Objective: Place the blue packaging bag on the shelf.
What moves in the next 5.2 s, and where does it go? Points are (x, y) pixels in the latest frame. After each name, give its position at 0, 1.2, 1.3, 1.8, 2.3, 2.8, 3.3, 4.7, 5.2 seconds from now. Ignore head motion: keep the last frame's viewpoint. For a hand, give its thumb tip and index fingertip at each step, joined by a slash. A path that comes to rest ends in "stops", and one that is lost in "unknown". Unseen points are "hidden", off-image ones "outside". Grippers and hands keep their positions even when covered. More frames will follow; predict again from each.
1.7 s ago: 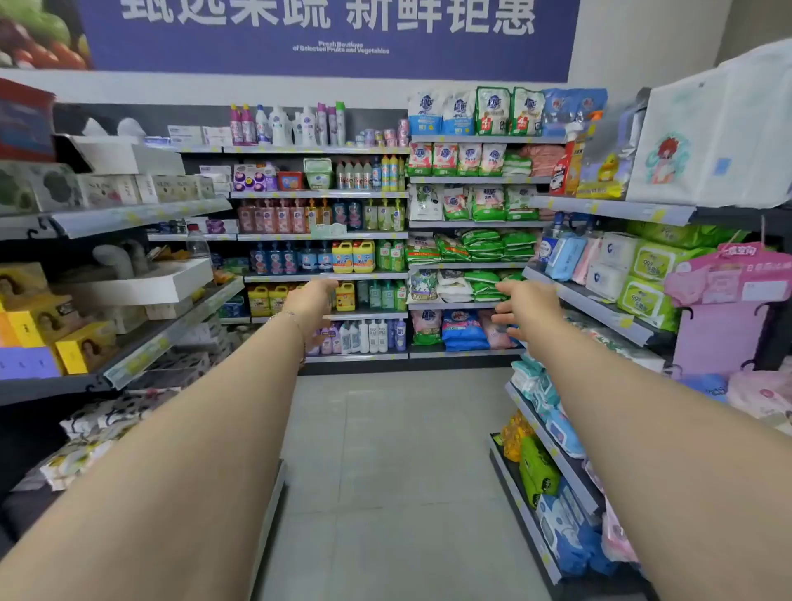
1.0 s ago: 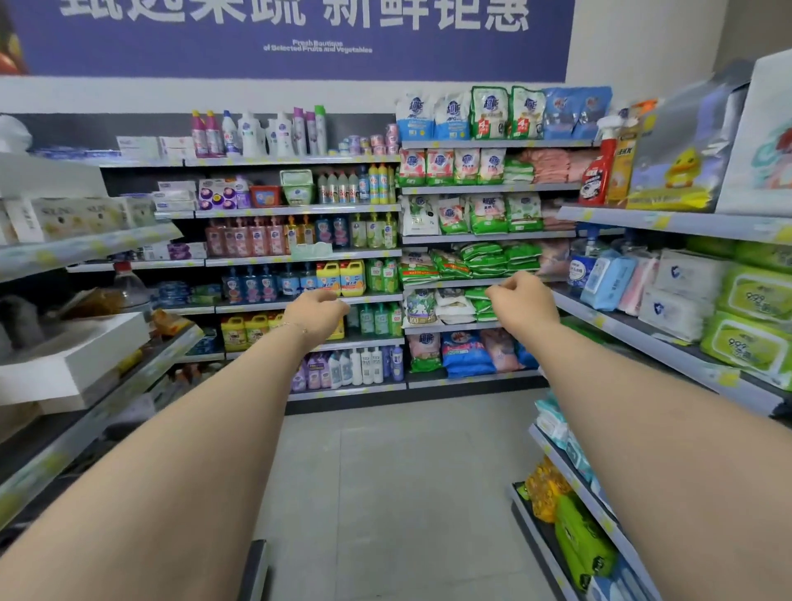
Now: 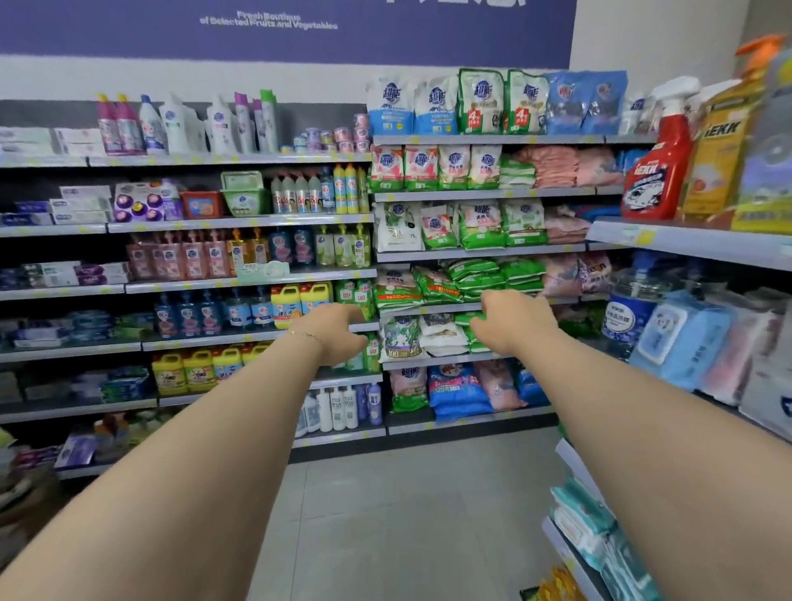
left hand: (364, 334)/(363, 315) (392, 269)/(394, 261) (397, 268)/(399, 260) (435, 253)/(437, 248) (494, 247)/(497, 242) (566, 243)/(574, 239) (618, 240)/(629, 236) (754, 236)/(771, 234) (767, 238)/(786, 234)
right hand: (477, 311)/(490, 313) (439, 259)/(444, 258) (442, 259)/(447, 259) (473, 242)/(478, 241) (533, 238)/(539, 240) (602, 236)/(608, 237) (648, 231)/(653, 231) (760, 226)/(773, 225) (751, 231)/(757, 231)

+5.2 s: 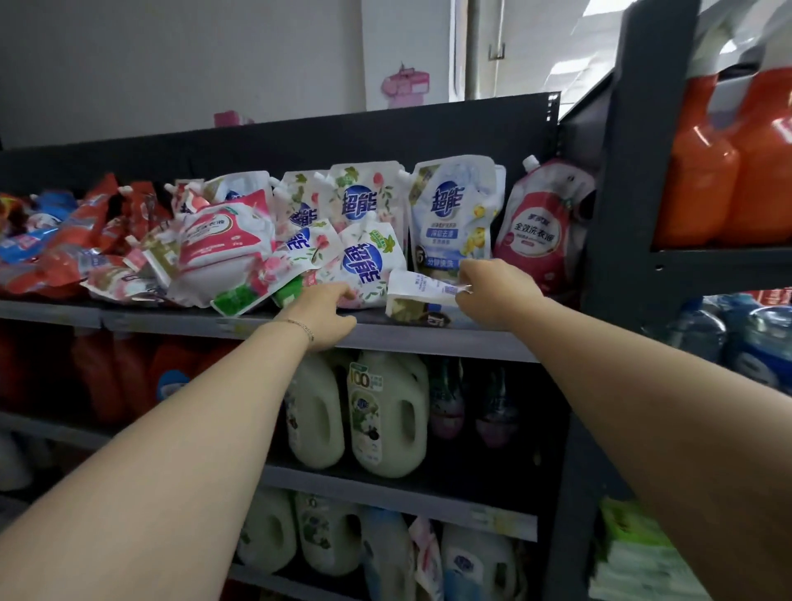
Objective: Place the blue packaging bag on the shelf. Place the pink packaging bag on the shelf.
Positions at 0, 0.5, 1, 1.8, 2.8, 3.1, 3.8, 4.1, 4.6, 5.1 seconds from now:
blue and white detergent pouch: (429, 297) (471, 305) (469, 284) (422, 253) (435, 238) (444, 235) stops
left hand: (351, 317)/(353, 298) (445, 309)/(441, 263) (444, 311)/(424, 272) (430, 277)/(407, 249) (424, 275)/(411, 254) (431, 268)/(396, 240) (412, 267)/(404, 246) (368, 264)/(366, 249) (304, 269)/(292, 249) (279, 257)/(282, 244)
right hand: (463, 288)/(467, 284) (521, 330)/(516, 306) (504, 262)/(506, 264) (406, 197)/(379, 177) (437, 279)/(457, 256) (433, 268)/(474, 256) (429, 277)/(431, 259) (391, 275)/(391, 260) (328, 260)/(338, 253) (324, 255)/(333, 259)

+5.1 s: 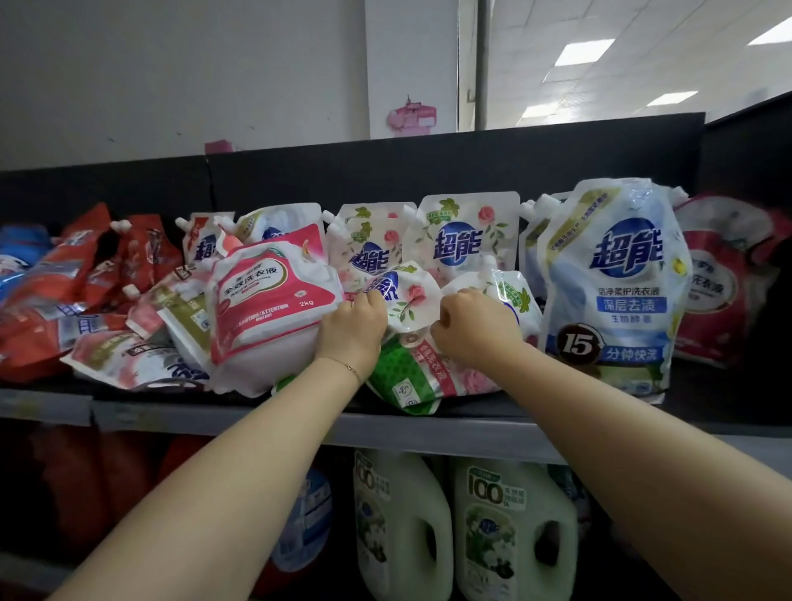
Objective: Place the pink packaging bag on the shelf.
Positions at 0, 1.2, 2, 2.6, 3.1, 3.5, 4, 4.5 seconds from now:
pink detergent pouch with handle: (272, 307) (276, 312) (258, 315) (238, 312) (248, 296) (244, 255) (244, 273) (244, 289)
white and green floral detergent pouch: (396, 301) (396, 301) (396, 301) (396, 301) (396, 301) (396, 301) (396, 301) (370, 315)
left hand: (369, 320)/(370, 302) (257, 289)/(196, 324) (236, 294)/(207, 320) (219, 283)/(192, 310) (218, 257)/(199, 283) (223, 244)/(181, 259) (251, 273)/(179, 273) (254, 278)/(175, 277)
right hand: (441, 318)/(451, 323) (347, 303)/(362, 282) (243, 316)/(291, 289) (213, 316)/(271, 294) (242, 303)/(271, 288) (262, 292)/(274, 259) (239, 300)/(289, 285) (394, 262)/(422, 266)

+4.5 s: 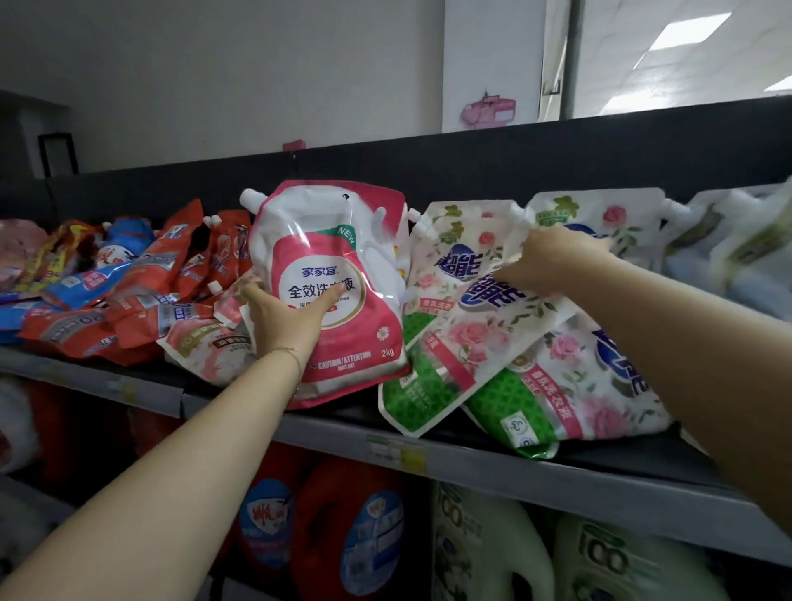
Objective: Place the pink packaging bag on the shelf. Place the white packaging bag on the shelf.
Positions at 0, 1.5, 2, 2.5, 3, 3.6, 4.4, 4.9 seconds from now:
pink detergent pouch with handle: (332, 291) (359, 290) (357, 298) stops
white and green floral detergent pouch: (480, 332) (460, 302) (459, 290) stops
white and green floral detergent pouch: (575, 387) (575, 387) (613, 383) (631, 377) (585, 321) (581, 312) stops
left hand: (346, 280)/(266, 275) (392, 287)/(366, 256) (595, 336)/(560, 321) (628, 295)/(614, 300) (562, 227)/(538, 237) (537, 224)/(509, 221) (497, 321)/(484, 313) (317, 369)/(304, 363)
right hand: (501, 270)/(536, 275) (469, 236)/(468, 271) (617, 285)/(616, 274) (675, 266)/(683, 281) (661, 277)/(676, 300) (638, 275)/(647, 283) (535, 310)/(550, 312) (368, 354)/(378, 352)

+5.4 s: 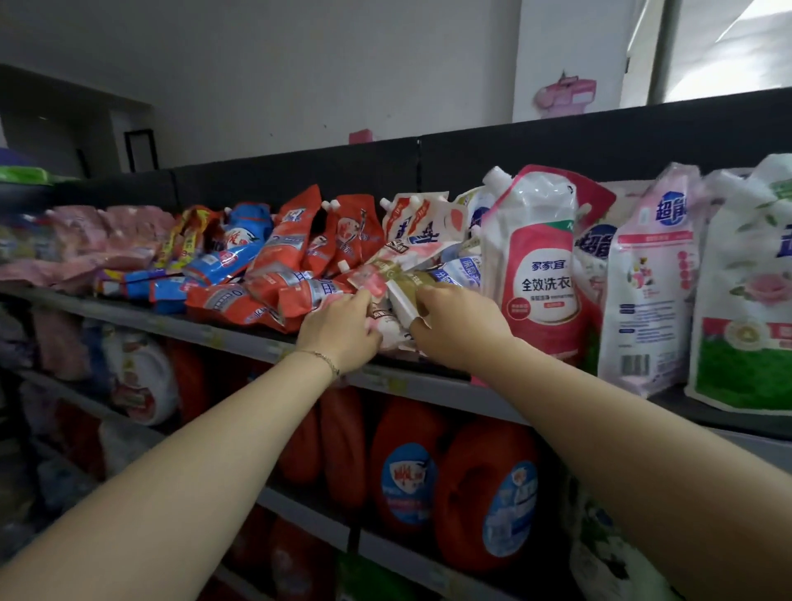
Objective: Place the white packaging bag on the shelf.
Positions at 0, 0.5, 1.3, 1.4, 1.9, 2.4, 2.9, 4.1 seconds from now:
white and coral detergent pouch: (389, 332) (389, 332) (389, 332) (389, 332) (389, 332) (385, 331) (382, 317) (360, 255)
blue and white detergent pouch: (443, 279) (459, 274) (450, 268) (450, 268) (450, 268) (434, 279) (418, 281) (436, 283)
left hand: (375, 323)/(366, 313) (369, 292)/(364, 284) (372, 278)/(369, 272) (376, 278)/(371, 275) (387, 300)/(380, 302) (385, 351)/(400, 321) (393, 295)/(368, 305) (347, 212)/(349, 221)
right hand: (417, 315)/(426, 310) (396, 271)/(406, 272) (371, 287)/(380, 288) (376, 305)/(384, 301) (376, 347)/(412, 343) (408, 316)/(409, 324) (392, 270)/(396, 276) (373, 292)/(390, 275)

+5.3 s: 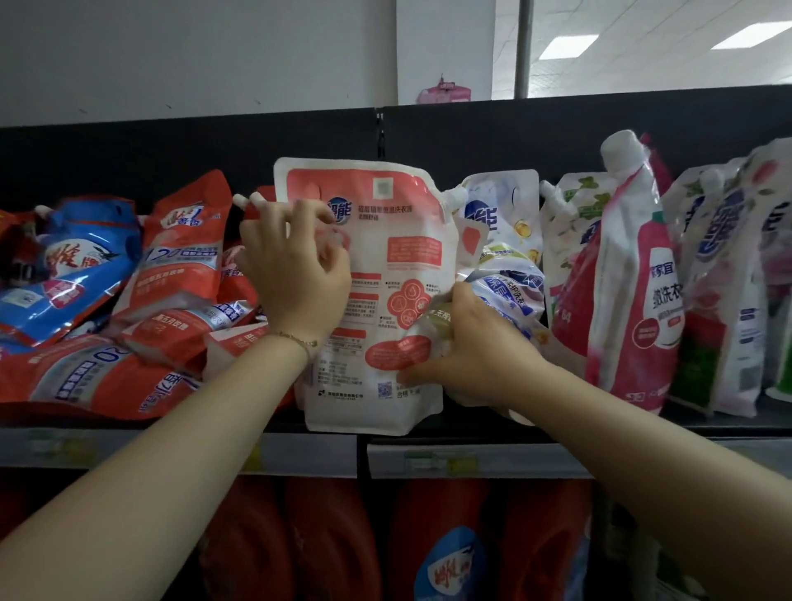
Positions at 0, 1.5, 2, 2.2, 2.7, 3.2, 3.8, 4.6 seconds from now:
white and coral detergent pouch: (369, 297) (406, 285) stops
blue and white detergent pouch: (501, 297) (519, 302) (514, 278) (516, 277) (519, 280) (508, 269) (506, 280) (505, 286)
left hand: (326, 240)/(323, 221) (489, 283)/(478, 276) (476, 256)/(481, 259) (476, 258)/(480, 264) (486, 269)/(491, 277) (521, 295)/(535, 303) (518, 405)/(540, 298) (522, 396)/(527, 310)
right hand: (396, 375)/(436, 302) (482, 361)/(477, 313) (497, 358)/(470, 304) (499, 369)/(477, 316) (536, 412)/(535, 332) (542, 396)/(538, 279) (519, 179)/(489, 144) (504, 197)/(505, 192)

